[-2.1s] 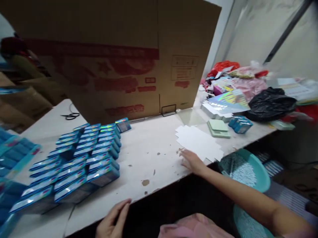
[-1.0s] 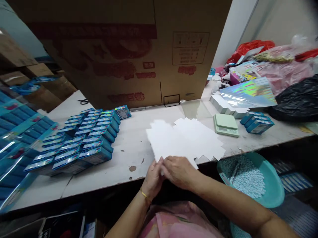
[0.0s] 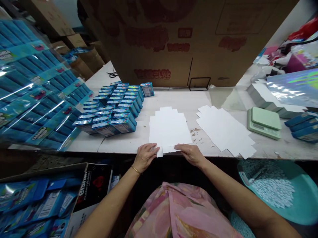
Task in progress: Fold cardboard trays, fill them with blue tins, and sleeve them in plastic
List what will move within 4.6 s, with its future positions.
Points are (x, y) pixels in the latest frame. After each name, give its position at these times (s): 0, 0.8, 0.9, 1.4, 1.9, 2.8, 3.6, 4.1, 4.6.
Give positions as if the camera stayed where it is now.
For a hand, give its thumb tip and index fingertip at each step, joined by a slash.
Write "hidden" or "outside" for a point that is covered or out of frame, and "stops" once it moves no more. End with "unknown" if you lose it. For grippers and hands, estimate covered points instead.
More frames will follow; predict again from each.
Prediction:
left hand: (155, 154)/(159, 148) (161, 149)/(159, 152) (164, 151)/(161, 153) (168, 150)/(168, 152) (172, 149)/(169, 152) (171, 142)/(169, 144) (169, 151)/(171, 149) (173, 156)/(169, 152) (151, 124)/(143, 116)
right hand: (181, 150)/(175, 149) (184, 155)/(178, 153) (183, 151)/(180, 152) (173, 148)/(175, 151) (182, 154)/(173, 150) (180, 147)/(177, 136) (176, 147)/(171, 141) (178, 154)/(172, 147) (167, 155)/(165, 155)

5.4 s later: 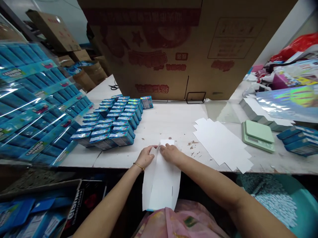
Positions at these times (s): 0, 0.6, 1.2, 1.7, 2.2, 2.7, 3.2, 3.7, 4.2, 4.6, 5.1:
white and blue cardboard tray: (162, 178) (166, 178) (165, 182) (164, 181) (164, 179) (163, 182) (156, 150) (156, 150) (157, 152) (157, 155) (158, 159)
left hand: (152, 156)/(158, 147) (153, 154)/(158, 149) (157, 151)/(157, 155) (154, 151)/(152, 145) (156, 145)/(154, 151) (153, 156)/(152, 150) (157, 168)/(159, 156) (155, 162)/(151, 163) (153, 158)/(150, 151) (149, 151)/(149, 150) (150, 153)/(151, 153)
right hand: (166, 153)/(162, 153) (171, 147)/(164, 143) (166, 151)/(164, 153) (163, 150)/(165, 141) (161, 141)/(165, 148) (157, 154)/(154, 152) (175, 144)/(176, 143) (165, 160)/(166, 157) (168, 141)/(164, 139) (167, 146)/(165, 144) (167, 143)/(166, 140)

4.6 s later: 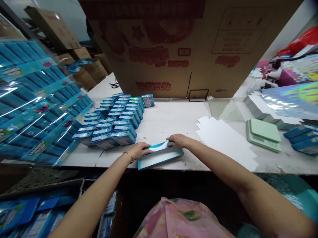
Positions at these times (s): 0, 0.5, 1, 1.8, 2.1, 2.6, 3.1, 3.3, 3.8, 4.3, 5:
white and blue cardboard tray: (160, 155) (161, 159) (168, 156) (160, 156) (160, 156) (160, 156) (160, 156) (160, 156) (160, 156) (166, 158) (167, 162)
bunch of four blue tins: (125, 132) (125, 132) (125, 132) (124, 133) (128, 135) (129, 134) (138, 139) (165, 136) (167, 137) (166, 138) (164, 134)
left hand: (152, 151)/(152, 149) (152, 153)/(153, 152) (161, 149)/(160, 145) (113, 148)/(110, 141) (118, 137)/(115, 130) unknown
right hand: (170, 146)/(168, 143) (170, 143)/(168, 140) (176, 136)/(172, 131) (120, 141)/(115, 127) (125, 142)/(115, 129) (135, 121)/(133, 119) (150, 124)/(143, 122) (178, 126)/(170, 121) (173, 130)/(173, 122) (168, 142)/(165, 131) (166, 153)/(157, 147)

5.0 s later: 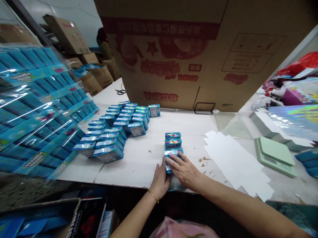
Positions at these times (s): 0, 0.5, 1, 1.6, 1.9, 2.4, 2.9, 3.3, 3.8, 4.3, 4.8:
white and blue cardboard tray: (175, 182) (177, 177) (177, 182) (179, 176) (180, 177) (180, 174) (176, 172) (173, 172) (175, 167) stops
pair of blue tins: (137, 128) (137, 128) (137, 128) (136, 128) (137, 130) (137, 133) (179, 181) (175, 179) (178, 175) stops
clear plastic sleeve: hidden hidden hidden hidden hidden hidden hidden hidden (243, 126) (232, 123) (231, 120)
left hand: (170, 175)/(167, 158) (172, 171)/(165, 155) (171, 173)/(169, 159) (170, 172)/(167, 156) (171, 173)/(167, 158) (172, 172)/(165, 157) (169, 188)/(169, 174) (167, 191)/(167, 176) (175, 159)/(167, 145) (172, 162)/(170, 148) (174, 159)/(169, 145)
right hand: (175, 172)/(166, 164) (170, 147)/(167, 134) (175, 170)/(164, 165) (135, 131)/(138, 117) (131, 130)/(134, 120) (133, 137)/(135, 119) (182, 196)/(179, 169) (175, 192)/(168, 168) (213, 140)/(211, 136) (225, 129)/(226, 129) (232, 123)/(230, 127)

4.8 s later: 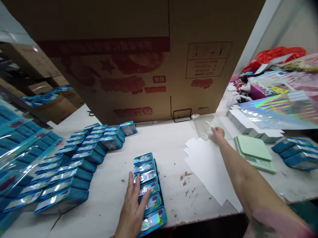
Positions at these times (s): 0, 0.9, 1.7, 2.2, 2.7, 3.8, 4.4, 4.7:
white and blue cardboard tray: (156, 192) (156, 192) (156, 192) (152, 198) (150, 221) (140, 230) stops
bunch of four blue tins: (146, 174) (146, 174) (146, 174) (146, 177) (145, 202) (136, 203) stops
pair of blue tins: (152, 213) (152, 213) (152, 213) (149, 218) outside outside stops
clear plastic sleeve: (206, 126) (111, 209) (122, 139) (135, 149) (137, 162) (133, 166) (132, 160) (136, 164)
left hand: (145, 192)/(138, 174) (109, 195)/(115, 185) (111, 137)/(114, 135) (134, 162)/(137, 167) (133, 184)/(131, 178) (132, 177)/(133, 181) (131, 183)/(133, 184) (130, 197)/(131, 196)
right hand: (209, 128)/(208, 132) (162, 173)/(163, 176) (150, 129)/(152, 130) (153, 157)/(152, 160) (159, 175)/(159, 170) (158, 170)/(155, 172) (157, 177)/(156, 179) (161, 186)/(158, 185)

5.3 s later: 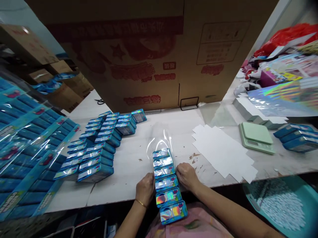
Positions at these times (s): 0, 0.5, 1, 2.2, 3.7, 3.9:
white and blue cardboard tray: (167, 186) (167, 186) (167, 186) (163, 179) (156, 174) (154, 174)
bunch of four blue tins: (164, 169) (164, 169) (164, 169) (164, 169) (164, 169) (153, 168)
pair of blue tins: (171, 206) (171, 206) (171, 206) (171, 206) (171, 206) (127, 194)
clear plastic sleeve: (161, 151) (163, 167) (163, 167) (162, 166) (151, 167) (149, 166)
left hand: (155, 179)/(156, 180) (157, 203)/(158, 208) (153, 196)/(153, 192) (153, 202)/(155, 200) (105, 192)/(115, 191) (121, 187)/(124, 186)
right hand: (179, 169)/(179, 174) (185, 192)/(186, 195) (180, 184)/(181, 186) (166, 214)/(160, 216) (172, 143)/(174, 146) (169, 147)/(172, 148)

